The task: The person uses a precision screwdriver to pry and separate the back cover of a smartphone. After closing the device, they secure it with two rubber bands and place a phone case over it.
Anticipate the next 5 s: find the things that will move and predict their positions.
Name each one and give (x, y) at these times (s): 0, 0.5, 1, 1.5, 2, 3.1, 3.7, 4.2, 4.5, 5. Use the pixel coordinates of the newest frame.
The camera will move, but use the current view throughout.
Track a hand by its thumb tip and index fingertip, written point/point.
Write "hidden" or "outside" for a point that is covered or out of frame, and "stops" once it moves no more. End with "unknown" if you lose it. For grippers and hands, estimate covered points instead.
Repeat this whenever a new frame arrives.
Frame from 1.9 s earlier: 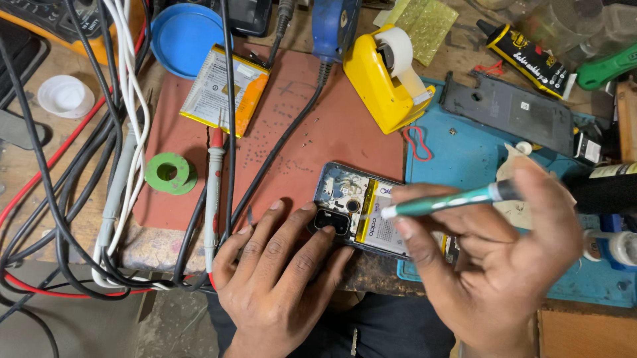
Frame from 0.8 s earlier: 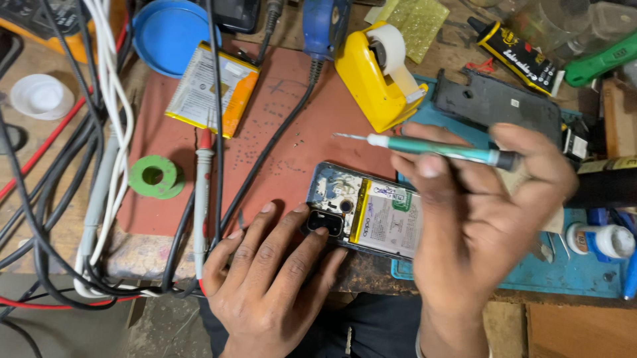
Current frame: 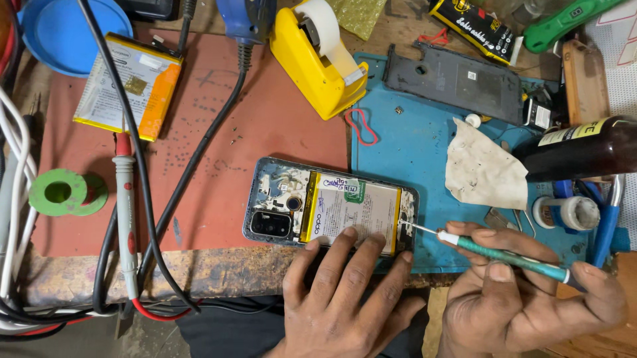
green precision screwdriver: (503, 256) (498, 255) (484, 230) (489, 235) (478, 226) (290, 147) (282, 146) (530, 207) (516, 230) (508, 234)
opened smartphone with exposed battery: (331, 209) (334, 209) (331, 207) (335, 211) (333, 211) (320, 205) (318, 207) (331, 211) (329, 217) (328, 218)
left hand: (418, 293)/(403, 256) (418, 294)/(405, 255) (403, 281)/(405, 253) (407, 290)/(395, 263) (404, 299)/(395, 260) (385, 280)/(368, 241) (384, 285)/(368, 242) (401, 302)/(405, 276) (405, 307)/(407, 267) (408, 307)/(406, 268)
right hand: (503, 261)/(567, 268) (498, 258)/(556, 264) (451, 242)/(530, 198) (441, 225)/(538, 168) (429, 238)/(505, 171) (288, 154)/(323, 143) (285, 160)/(314, 151) (542, 209)/(601, 180) (495, 229)/(588, 218) (483, 229)/(573, 222)

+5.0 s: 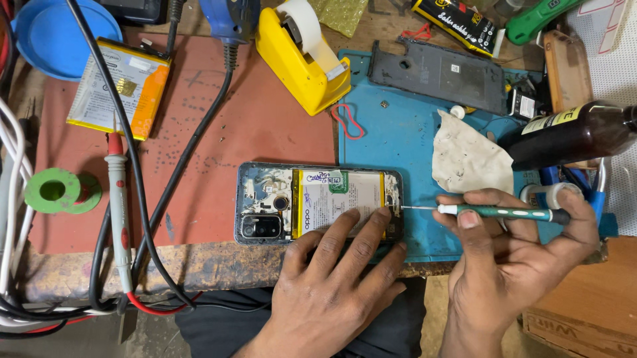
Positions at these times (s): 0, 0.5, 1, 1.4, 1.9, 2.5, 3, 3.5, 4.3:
green precision screwdriver: (493, 212) (496, 226) (491, 220) (490, 221) (494, 230) (464, 195) (459, 205) (462, 195) (504, 224)
left hand: (399, 288)/(396, 250) (398, 280)/(392, 252) (398, 279)/(392, 252) (398, 280)/(392, 253) (398, 279)/(393, 252) (397, 275)/(390, 249) stops
right hand: (468, 208)/(553, 196) (473, 218)/(556, 210) (468, 214)/(553, 208) (470, 215)/(555, 208) (465, 224)/(557, 223) (433, 218)/(524, 159) (438, 225)/(513, 169) (435, 217)/(525, 148) (458, 232)/(523, 190)

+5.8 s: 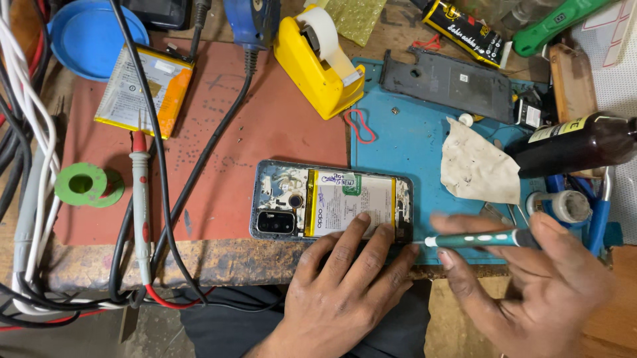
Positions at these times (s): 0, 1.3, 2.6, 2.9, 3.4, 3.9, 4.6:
green precision screwdriver: (476, 240) (332, 145) (504, 161) (502, 157) (490, 149) (487, 150) (466, 164)
left hand: (405, 283)/(410, 246) (384, 277)/(385, 247) (392, 271)/(403, 246) stops
right hand: (449, 267)/(527, 208) (345, 168)/(387, 156) (500, 169)/(584, 143) (489, 171)/(574, 146) (480, 150)/(554, 130) (477, 152)/(549, 135) (436, 182)/(525, 140)

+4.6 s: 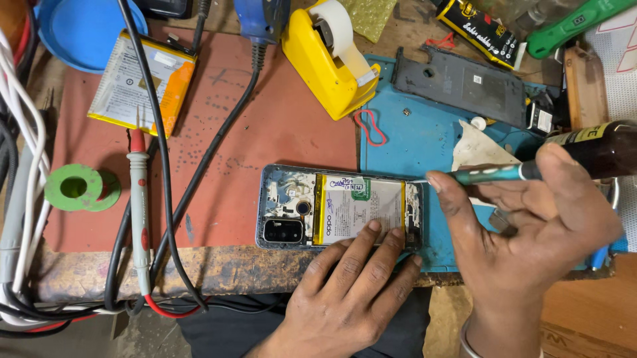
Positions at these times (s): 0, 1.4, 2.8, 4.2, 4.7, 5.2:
green precision screwdriver: (483, 175) (479, 155) (356, 76) (362, 158) (355, 188) (358, 187)
left hand: (398, 283)/(411, 255) (399, 287)/(412, 259) (400, 282)/(412, 249) (394, 275)/(387, 250) (390, 280)/(387, 260) (387, 282)/(386, 261)
right hand: (447, 191)/(551, 155) (432, 170)/(531, 118) (326, 111)/(373, 51) (353, 185)/(422, 77) (348, 215)/(401, 138) (352, 211)/(400, 135)

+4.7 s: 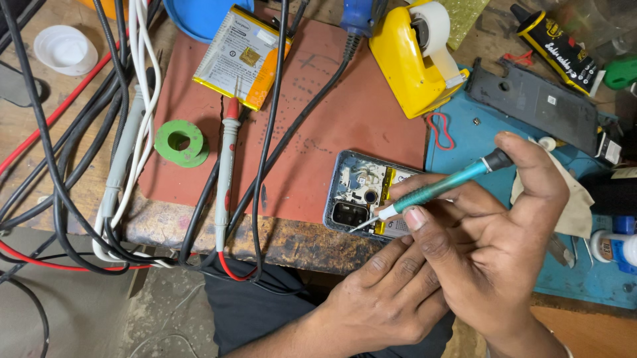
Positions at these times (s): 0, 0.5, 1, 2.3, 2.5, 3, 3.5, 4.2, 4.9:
green precision screwdriver: (436, 188) (438, 187) (437, 190) (438, 190) (444, 188) (498, 222) (493, 230) (488, 217) (428, 220)
left hand: (441, 286)/(440, 267) (437, 288)/(439, 267) (437, 288)/(436, 267) (439, 283)/(434, 265) (435, 299)/(434, 275) (373, 249)/(352, 233) (373, 250)/(358, 239) (379, 247)/(359, 236) (401, 274)/(385, 255)
right hand: (421, 213)/(497, 145) (424, 209)/(497, 143) (425, 214)/(500, 147) (425, 212)/(499, 153) (429, 210)/(514, 148) (465, 241)/(465, 218) (452, 249)/(454, 227) (418, 240)/(422, 194) (395, 238)/(494, 187)

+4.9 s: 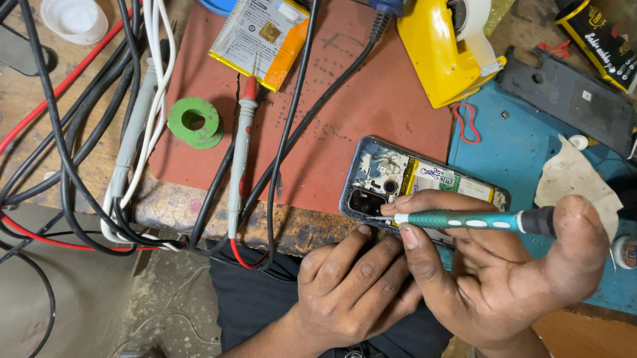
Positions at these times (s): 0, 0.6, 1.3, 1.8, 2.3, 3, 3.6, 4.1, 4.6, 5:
green precision screwdriver: (463, 220) (427, 240) (420, 227) (420, 213) (423, 211) (455, 207) (420, 197) (381, 198) (388, 203) (381, 211)
opened smartphone with exposed battery: (425, 193) (425, 191) (423, 187) (416, 183) (410, 183) (410, 181) (405, 172) (400, 169) (410, 180) (432, 186)
right hand: (419, 235)/(555, 190) (399, 244)/(442, 200) (397, 231)/(445, 182) (397, 236)/(464, 175) (395, 240)/(476, 167) (412, 222)/(529, 164) (390, 217)/(485, 148) (358, 217)/(417, 136) (393, 215)/(431, 155) (363, 226)/(418, 170)

